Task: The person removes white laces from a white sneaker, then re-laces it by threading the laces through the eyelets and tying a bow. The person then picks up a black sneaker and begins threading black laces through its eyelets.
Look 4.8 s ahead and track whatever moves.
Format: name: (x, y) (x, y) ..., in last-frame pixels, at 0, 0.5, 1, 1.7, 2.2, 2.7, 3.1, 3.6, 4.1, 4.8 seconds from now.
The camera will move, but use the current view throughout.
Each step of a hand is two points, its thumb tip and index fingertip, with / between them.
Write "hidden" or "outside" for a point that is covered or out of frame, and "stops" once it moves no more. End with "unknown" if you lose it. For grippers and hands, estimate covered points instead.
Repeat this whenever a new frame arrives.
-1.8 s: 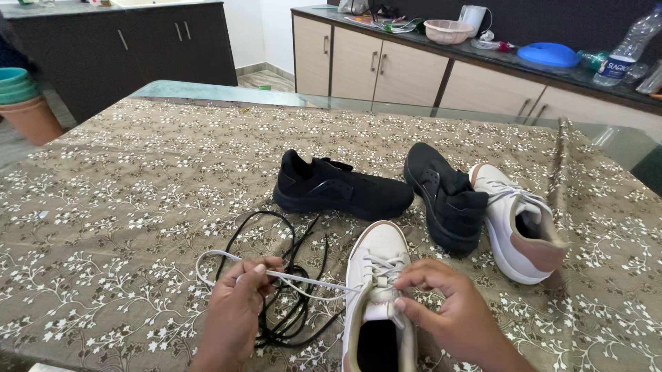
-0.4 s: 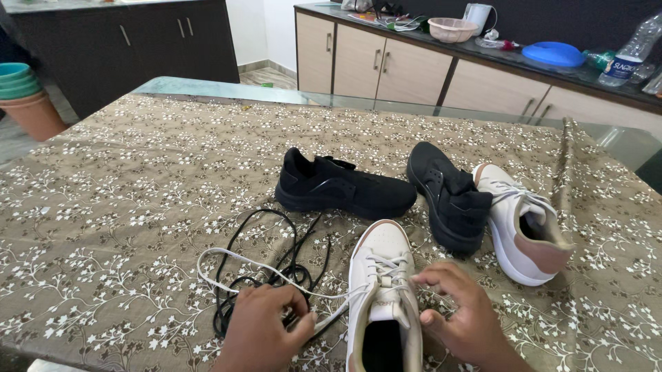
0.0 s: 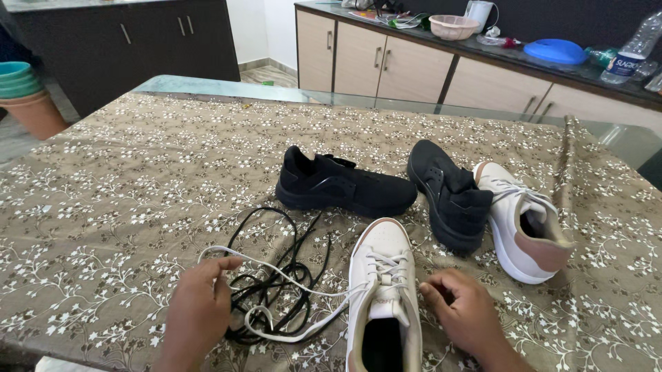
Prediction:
white shoelace: (295, 284) (288, 285) (311, 300) (322, 273) (318, 270) (316, 270) (413, 296) (397, 291) (414, 295) (408, 292)
left hand: (222, 274)/(236, 262) (225, 293)/(229, 286) (264, 277)/(264, 268) (404, 297)/(399, 289) (409, 306)/(402, 299) (407, 309)/(405, 299) (401, 323)/(391, 266) (377, 326)/(335, 255) (378, 329)/(338, 262) (356, 283)/(355, 266)
right hand: (423, 287)/(429, 286) (420, 290)/(426, 290) (428, 290)/(427, 287) (422, 299)/(420, 286) (422, 304)/(418, 296) (421, 302)/(418, 295) (443, 276)/(437, 281) (455, 287)/(442, 282) (485, 285)/(474, 280) (487, 287)/(477, 287)

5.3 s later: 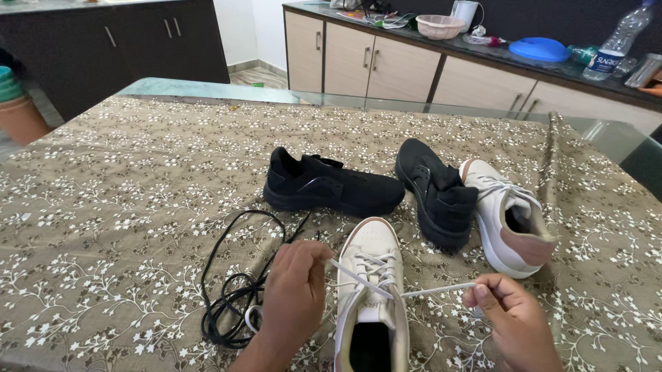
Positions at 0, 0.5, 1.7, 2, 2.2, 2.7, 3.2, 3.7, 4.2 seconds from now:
white shoelace: (383, 291) (383, 292) (367, 275) stops
left hand: (323, 255)/(324, 252) (338, 277)/(345, 269) (354, 320)/(353, 279) (355, 315)/(349, 275) (350, 310)/(345, 272) (354, 310)/(347, 281) (364, 328)/(354, 272) (359, 335)/(355, 269) (363, 319)/(373, 269)
right hand: (480, 287)/(470, 287) (515, 289)/(507, 294) (411, 330)/(427, 313) (376, 340)/(378, 307) (380, 322)/(381, 295) (384, 309)/(386, 279) (395, 324)/(381, 258) (380, 315)/(380, 287) (378, 306)/(387, 294)

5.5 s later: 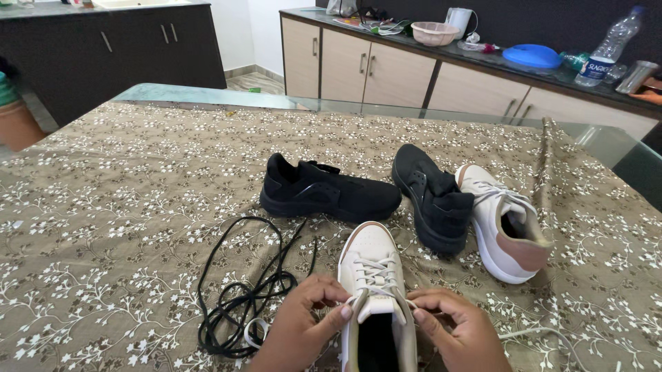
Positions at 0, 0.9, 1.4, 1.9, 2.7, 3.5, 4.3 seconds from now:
left hand: (349, 311)/(346, 303) (297, 282)/(292, 295) (179, 261)/(183, 266) (175, 264)/(172, 265) (183, 268)/(173, 267) (319, 330)/(325, 319) (260, 246)/(276, 237)
right hand: (418, 312)/(412, 308) (451, 301)/(454, 297) (579, 304)/(564, 301) (568, 350)/(552, 333) (596, 293)/(602, 289) (444, 326)/(411, 322) (495, 263)/(477, 259)

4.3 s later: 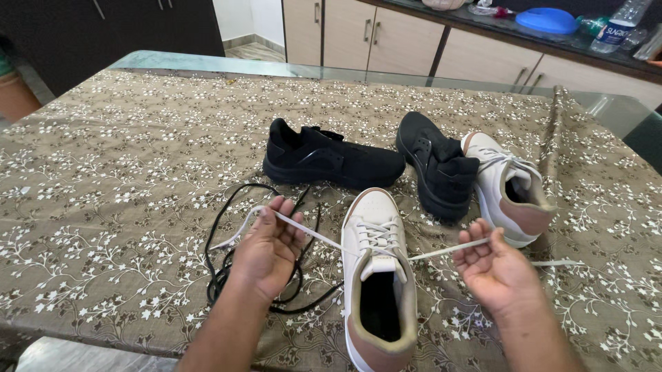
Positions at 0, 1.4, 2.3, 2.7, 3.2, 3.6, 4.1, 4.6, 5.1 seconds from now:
white shoelace: (380, 250) (384, 239) (390, 251) (383, 246) (389, 247) (386, 235) (384, 245) stops
left hand: (265, 207)/(281, 200) (365, 245)/(360, 209) (386, 264)/(381, 260) (380, 254)/(379, 252) (381, 253)/(380, 251) (362, 238)/(365, 239) (271, 221)/(282, 225) (268, 236)/(254, 226) (350, 255)/(360, 238)
right hand: (498, 228)/(481, 224) (415, 227)/(403, 219) (401, 237)/(399, 252) (395, 248)/(391, 249) (391, 258)/(397, 248) (423, 231)/(416, 228) (506, 219)/(492, 219) (492, 233)/(494, 225) (419, 266)/(418, 263)

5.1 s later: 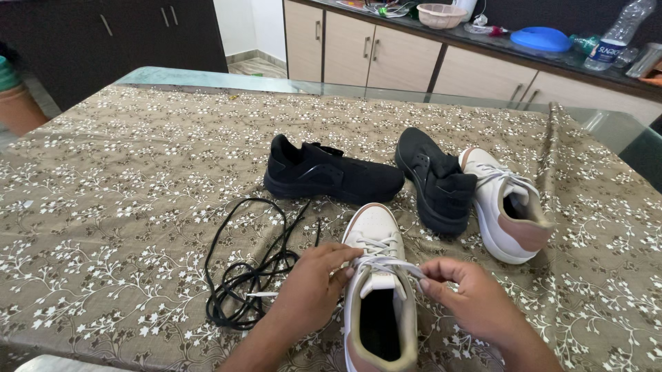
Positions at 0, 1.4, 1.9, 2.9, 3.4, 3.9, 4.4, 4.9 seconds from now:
left hand: (350, 271)/(360, 253) (287, 264)/(292, 270) (278, 270)/(284, 276) (282, 273)/(280, 268) (254, 274)/(255, 264) (311, 277)/(310, 269) (335, 283)/(338, 261) (335, 294)/(332, 281)
right hand: (419, 281)/(418, 279) (450, 277)/(442, 273) (471, 292)/(468, 288) (540, 314)/(543, 310) (566, 314)/(561, 308) (621, 289)/(612, 294) (516, 265)/(511, 254) (427, 310)/(421, 292)

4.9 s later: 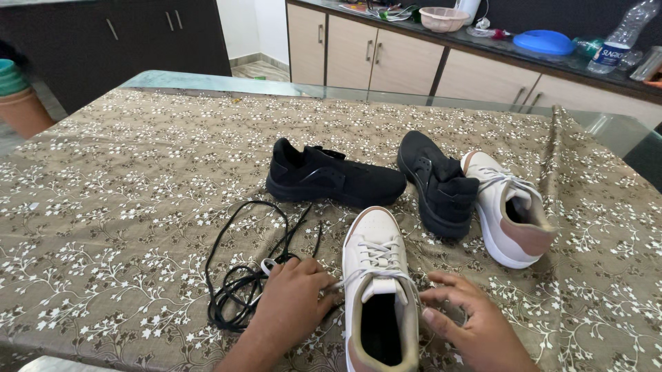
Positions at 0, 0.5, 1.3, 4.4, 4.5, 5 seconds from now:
left hand: (336, 298)/(332, 285) (322, 278)/(336, 291) (328, 326)/(318, 339) outside/(336, 365) (332, 365)/(333, 354) (327, 312)/(330, 308)
right hand: (427, 314)/(422, 296) (421, 321)/(417, 302) (417, 339)/(419, 320) unknown

